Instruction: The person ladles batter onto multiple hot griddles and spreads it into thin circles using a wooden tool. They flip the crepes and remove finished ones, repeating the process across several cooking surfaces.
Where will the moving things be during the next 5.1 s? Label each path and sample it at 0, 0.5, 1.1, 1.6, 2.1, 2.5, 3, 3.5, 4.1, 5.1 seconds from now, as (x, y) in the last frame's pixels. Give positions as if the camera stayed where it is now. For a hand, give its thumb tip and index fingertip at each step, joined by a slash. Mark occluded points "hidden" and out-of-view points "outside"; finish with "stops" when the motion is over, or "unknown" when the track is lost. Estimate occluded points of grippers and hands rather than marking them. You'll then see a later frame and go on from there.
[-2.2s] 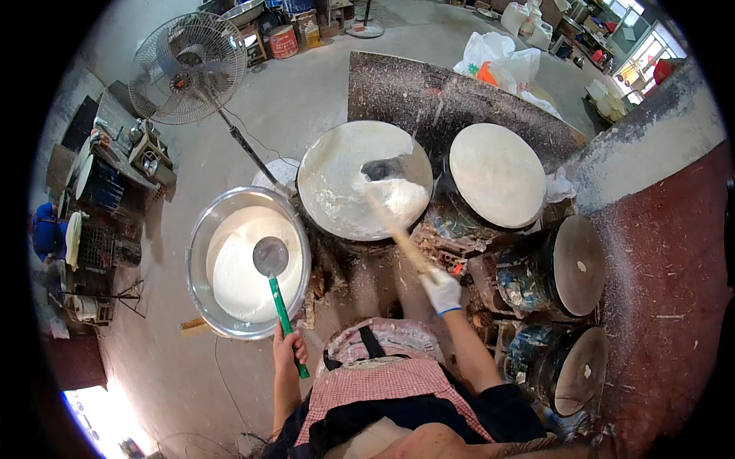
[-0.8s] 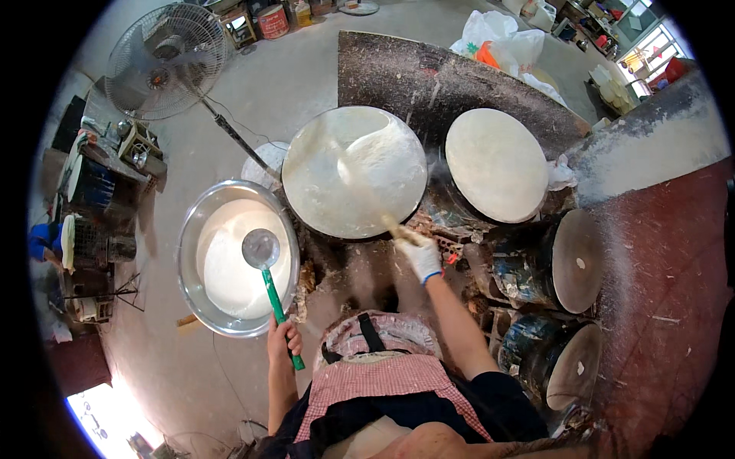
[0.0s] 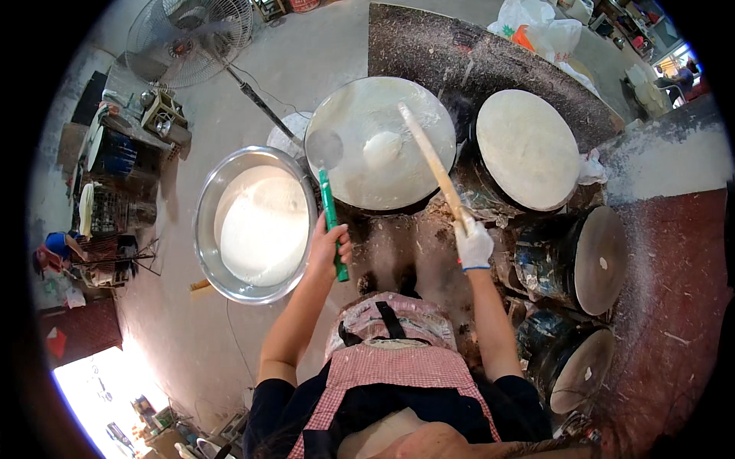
metal ladle with green handle: (327, 200) (323, 251) (375, 274) (479, 296) (503, 274) (514, 264) (520, 312) (502, 356) (510, 379) (474, 419)
long flat wooden spreader: (436, 168) (378, 199) (555, 265) (579, 304) (602, 293) (563, 365) (544, 385) (488, 440) (488, 418) outside
left hand: (346, 227)/(335, 210) (322, 278)/(329, 266) (359, 291)/(373, 286) (461, 312)/(471, 308) (486, 287)/(491, 285) (500, 269)/(501, 269) (504, 315)/(508, 318) (489, 356)/(491, 360) (498, 375)/(497, 379) (466, 415)/(465, 417)
right hand: (451, 228)/(460, 225) (423, 268)/(433, 257) (518, 305)/(520, 305) (553, 315)/(547, 321) (575, 297)/(564, 299) (533, 373)/(526, 372) (524, 390)/(517, 388) (457, 438)/(451, 433) (448, 420)/(442, 415) (354, 453)/(348, 446)

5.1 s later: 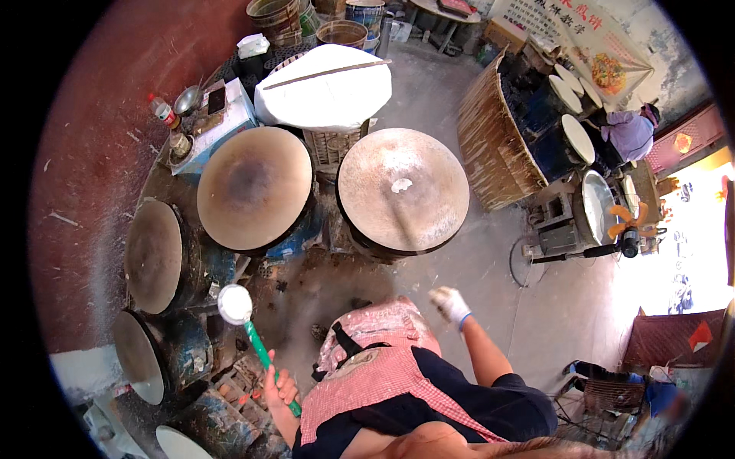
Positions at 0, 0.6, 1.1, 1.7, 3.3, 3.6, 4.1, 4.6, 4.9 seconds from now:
metal ladle with green handle: (258, 345) (278, 341) (281, 325) (282, 370) outside outside hidden outside outside
long flat wooden spreader: (409, 238) (399, 233) (513, 194) (413, 114) outside outside hidden outside outside
left hand: (264, 368)/(268, 352) (286, 365)/(289, 350) (287, 353)/(291, 335) (300, 392)/(296, 375) outside/(418, 458) outside unknown
right hand: (435, 290)/(437, 298) (437, 275)/(441, 276) (491, 229)/(492, 236) (439, 141)/(437, 137) outside outside outside outside outside

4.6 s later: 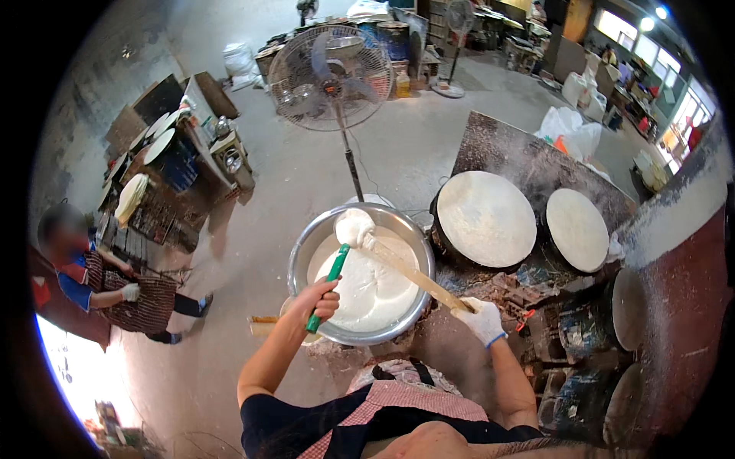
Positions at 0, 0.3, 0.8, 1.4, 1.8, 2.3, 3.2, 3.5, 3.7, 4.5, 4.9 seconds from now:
metal ladle with green handle: (336, 269) (371, 256) (519, 334) outside outside outside (575, 432) (573, 432) (571, 431) (564, 419) (562, 410)
long flat wooden spreader: (418, 278) (439, 292) (512, 379) outside outside outside outside outside outside outside outside
left hand: (333, 275)/(340, 269) (362, 276)/(369, 271) (504, 335)/(513, 339) outside outside outside/(591, 458) (564, 432)/(574, 425) (561, 436)/(571, 426) (559, 436)/(568, 425) (550, 426)/(558, 416) (547, 419)/(555, 406)
right hand: (458, 311)/(463, 299) (459, 339)/(464, 334) (489, 421)/(492, 420) outside outside outside outside outside outside stops

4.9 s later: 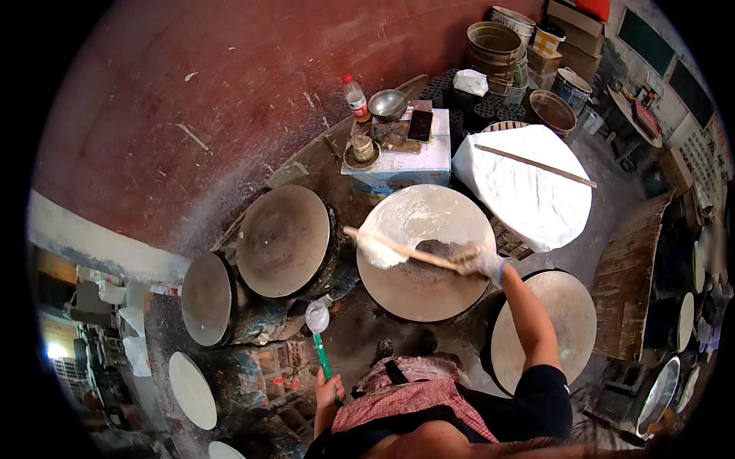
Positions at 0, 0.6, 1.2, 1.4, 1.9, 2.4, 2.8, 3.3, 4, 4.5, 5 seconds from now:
metal ladle with green handle: (322, 353) (322, 361) (319, 371) (314, 371) (301, 363) (289, 365) (290, 359) (302, 351) (311, 347) (303, 355) (310, 344)
long flat wooden spreader: (408, 251) (425, 274) (436, 271) (403, 255) (458, 306) (434, 313) (411, 298) (409, 302) (481, 232) (473, 271) (473, 257)
left hand: (336, 377)/(323, 362) (336, 382)/(322, 367) (333, 392)/(322, 379) (327, 392)/(317, 379) (310, 387)/(304, 374) (298, 391)/(291, 373) (301, 385)/(293, 367) (309, 376)/(305, 360) (316, 375)/(312, 359) (311, 381)/(307, 362) (316, 368)/(314, 352)
right hand: (460, 272)/(454, 260) (486, 274)/(477, 265) (497, 268)/(488, 259) (466, 260)/(457, 250) (470, 373)/(477, 362) (423, 362)/(430, 353) (428, 346)/(436, 335) (437, 350)/(444, 340) (486, 282)/(493, 274) (463, 320)/(468, 312) (477, 299)/(482, 290)

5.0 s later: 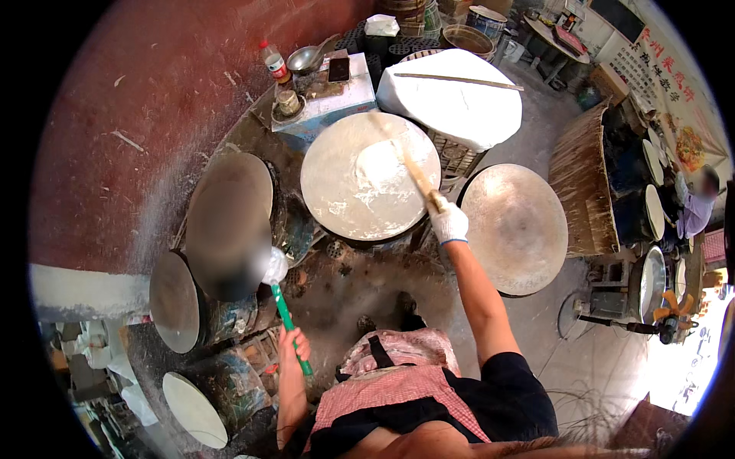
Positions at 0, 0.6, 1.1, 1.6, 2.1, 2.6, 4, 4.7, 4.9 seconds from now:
metal ladle with green handle: (281, 306) (326, 224) (323, 282) (302, 313) (336, 418) outside outside outside (376, 403)
long flat wooden spreader: (413, 170) (417, 201) (385, 219) (425, 218) (287, 276) outside outside (359, 415) (430, 356)
left hand: (295, 329)/(288, 314) (346, 244)/(336, 237) (319, 304)/(331, 293) (304, 338)/(315, 326) (350, 424)/(347, 415) outside outside outside (377, 411)/(383, 404)
right hand: (431, 209)/(432, 199) (440, 248)/(442, 235) (422, 276)/(430, 258) (453, 260)/(461, 247) (353, 271)/(348, 263) (347, 458)/(338, 454) outside (417, 407)/(411, 394) (489, 370)/(487, 356)

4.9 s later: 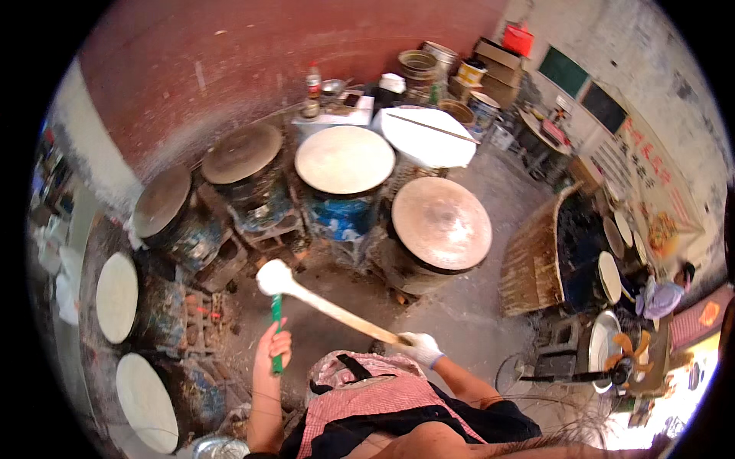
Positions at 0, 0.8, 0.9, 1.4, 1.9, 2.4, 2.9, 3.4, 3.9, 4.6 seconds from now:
metal ladle with green handle: (276, 313) (435, 206) (433, 203) (365, 226) (344, 235) (343, 246) (335, 255) (334, 258) (327, 262) (323, 270)
long flat wooden spreader: (342, 314) (481, 242) (478, 233) (465, 238) (450, 232) (429, 222) (468, 210) (443, 211) (424, 221) (428, 208)
left hand: (273, 324)/(281, 318) (411, 222)/(421, 206) (414, 220)/(423, 202) (359, 249)/(358, 232) (338, 258)/(334, 241) (345, 272)/(336, 254) (347, 282)/(332, 266) (344, 285)/(329, 269) (339, 289)/(327, 275) (337, 297)/(324, 285)
right hand: (396, 349)/(398, 338) (474, 293)/(479, 286) (468, 282)/(474, 277) (459, 270)/(465, 268) (448, 262)/(452, 260) (454, 259)/(454, 256) (473, 250)/(472, 247) (467, 244)/(463, 239) (461, 248)/(457, 243) (463, 231)/(458, 227)

